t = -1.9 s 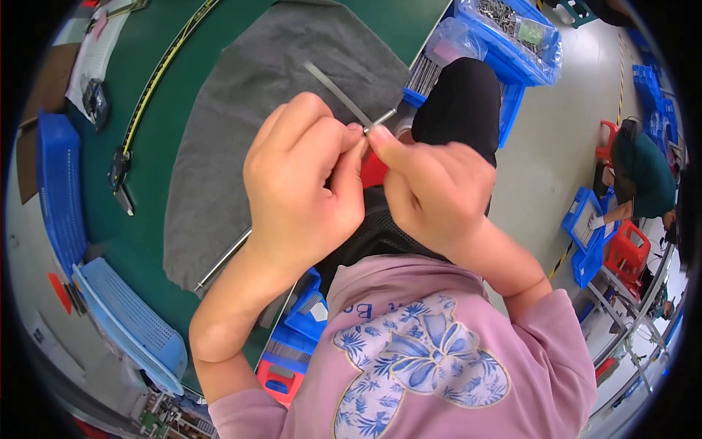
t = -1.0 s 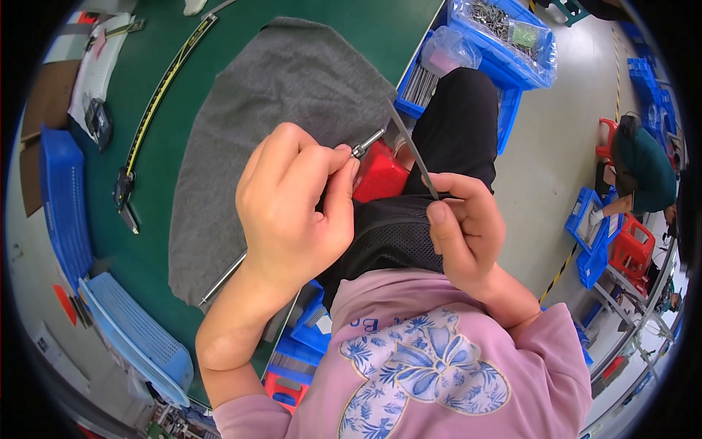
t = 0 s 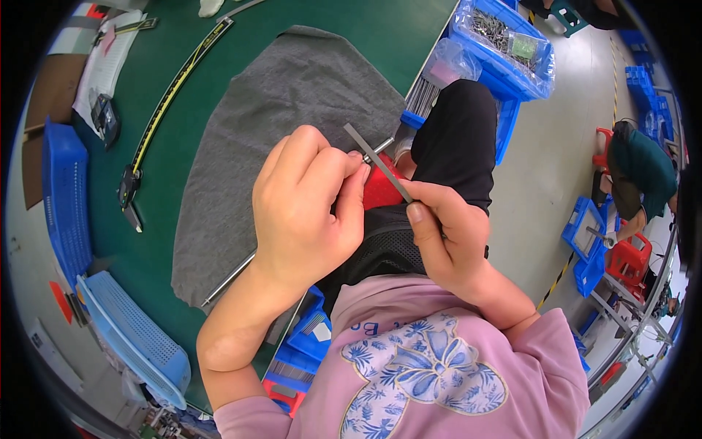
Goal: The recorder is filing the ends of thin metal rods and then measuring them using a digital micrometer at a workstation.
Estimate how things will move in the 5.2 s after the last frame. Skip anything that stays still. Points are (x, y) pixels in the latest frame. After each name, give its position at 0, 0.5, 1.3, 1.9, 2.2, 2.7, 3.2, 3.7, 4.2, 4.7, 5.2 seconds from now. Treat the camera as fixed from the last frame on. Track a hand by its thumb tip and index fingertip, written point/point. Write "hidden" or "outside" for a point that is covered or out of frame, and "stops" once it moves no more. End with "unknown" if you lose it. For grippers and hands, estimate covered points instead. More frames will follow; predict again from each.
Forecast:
thin flat metal file: (381, 165) (379, 163) (389, 167) (385, 162) (372, 146) (384, 164) (389, 168) (377, 100) (383, 100) (387, 125) (472, 77)
thin shiny metal rod: (251, 257) (253, 256) (257, 254) (257, 254) (251, 260) (255, 259) (254, 257) (252, 260) (248, 265) (249, 276) (250, 274)
left hand: (355, 172)/(348, 172) (355, 171)/(349, 172) (358, 173)/(355, 175) (358, 175)/(355, 175) (357, 172)/(353, 172) (359, 176)/(353, 177) (355, 171)/(349, 174) (353, 169)/(351, 171) (354, 179)/(354, 173) (368, 201)/(367, 195) (365, 201)/(366, 191)
right hand: (412, 206)/(403, 180) (414, 205)/(394, 179) (432, 208)/(400, 178) (414, 204)/(393, 178) (414, 192)/(390, 171) (421, 199)/(395, 174) (440, 208)/(412, 184) (395, 147)/(401, 138) (384, 157)/(401, 149) (393, 194)/(390, 181) (445, 125)/(443, 139)

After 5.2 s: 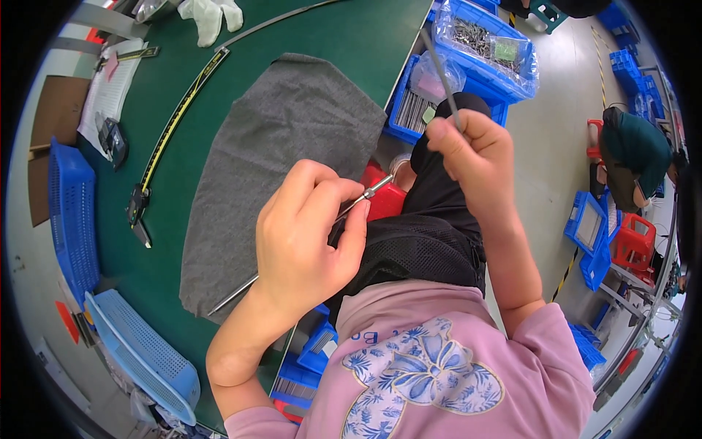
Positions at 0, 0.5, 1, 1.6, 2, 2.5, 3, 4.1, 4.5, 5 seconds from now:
thin flat metal file: (445, 82) (376, 110) (385, 108) (361, 181) (360, 179) (361, 168) (375, 182) (368, 174) (341, 151) (368, 173)
thin shiny metal rod: (254, 278) (254, 274) (257, 271) (260, 273) (260, 273) (264, 269) (268, 267) stops
left hand: (358, 206)/(357, 196) (346, 190)/(343, 184) (345, 191)/(339, 188) (345, 195)/(335, 193) (346, 195)/(338, 190) (348, 186)/(342, 190) (347, 189)/(342, 196) unknown
right hand: (425, 129)/(426, 143) (370, 154)/(377, 158) (381, 153)/(382, 159) (388, 213)/(376, 216) (387, 212)/(383, 183) (407, 217)/(379, 188) (413, 220)/(385, 193) (408, 213)/(379, 187) (390, 208)/(367, 176) (407, 226)/(386, 195)

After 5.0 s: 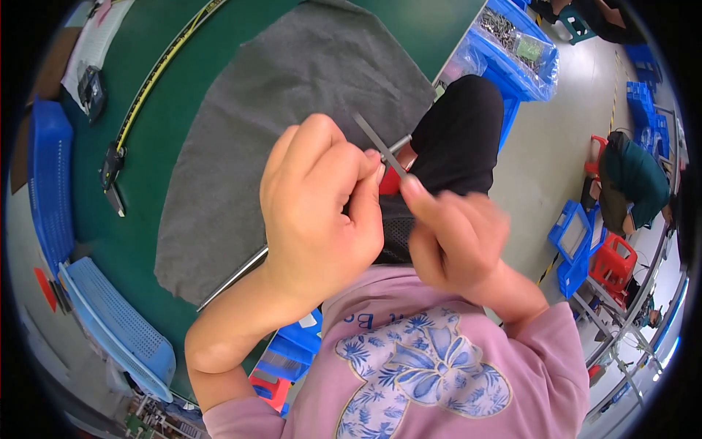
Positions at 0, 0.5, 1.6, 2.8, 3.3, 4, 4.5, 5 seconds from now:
thin flat metal file: (386, 153) (400, 177) (392, 170) (393, 163) (386, 157) (368, 132) (401, 174) (393, 161)
right hand: (419, 217)/(405, 182) (438, 232)/(416, 201) (417, 208)/(402, 179) (432, 221)/(412, 180) (429, 211)/(406, 181) (403, 193)/(388, 163) (429, 225)/(415, 194) (431, 227)/(412, 183)

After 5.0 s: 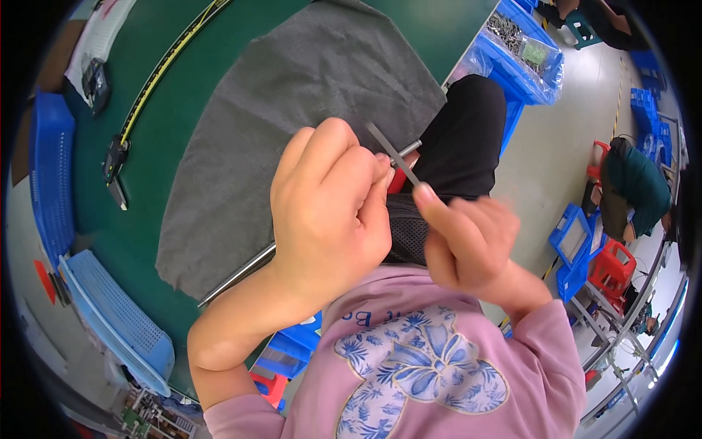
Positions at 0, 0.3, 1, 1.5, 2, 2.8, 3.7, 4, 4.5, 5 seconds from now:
thin flat metal file: (399, 160) (399, 162) (379, 133) (386, 142) (400, 159) (395, 161) (420, 187) (409, 181) (407, 180) (392, 131)
left hand: (373, 175)/(375, 176) (370, 173)/(371, 177) (371, 170)/(370, 174) (372, 168)/(368, 172) (372, 169)/(371, 169) (371, 172)/(370, 176) (368, 165)/(365, 164) (369, 168)/(362, 173) (369, 168)/(362, 175) (374, 170)/(370, 171)
right hand: (435, 227)/(418, 183) (438, 215)/(418, 185) (406, 191)/(393, 164) (406, 192)/(395, 171) (435, 208)/(417, 181) (422, 213)/(407, 180) (440, 230)/(435, 207) (438, 233)/(429, 204) (444, 235)/(428, 203) (448, 126)/(446, 109)

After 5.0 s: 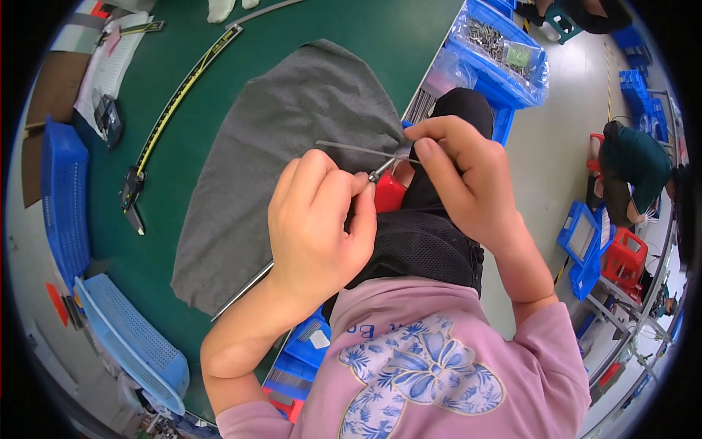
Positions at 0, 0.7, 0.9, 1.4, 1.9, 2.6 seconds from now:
thin flat metal file: (373, 151) (351, 134) (375, 76) (458, 98) (358, 147) (371, 107)
thin shiny metal rod: (269, 267) (269, 257) (269, 256) (233, 245) (190, 231) (276, 203)
gray cloth: (279, 150) (260, 175) (263, 170) (280, 174) stops
left hand: (360, 188)/(355, 189) (362, 175)/(351, 178) (361, 174)/(351, 177) (262, 200)/(237, 189) (49, 270)/(53, 269) (257, 254)/(249, 221)
right hand: (423, 140)/(420, 125) (371, 160)/(377, 160) (393, 129)/(399, 131) (430, 136)/(424, 139) (353, 194)/(336, 215) (376, 146)/(378, 165)

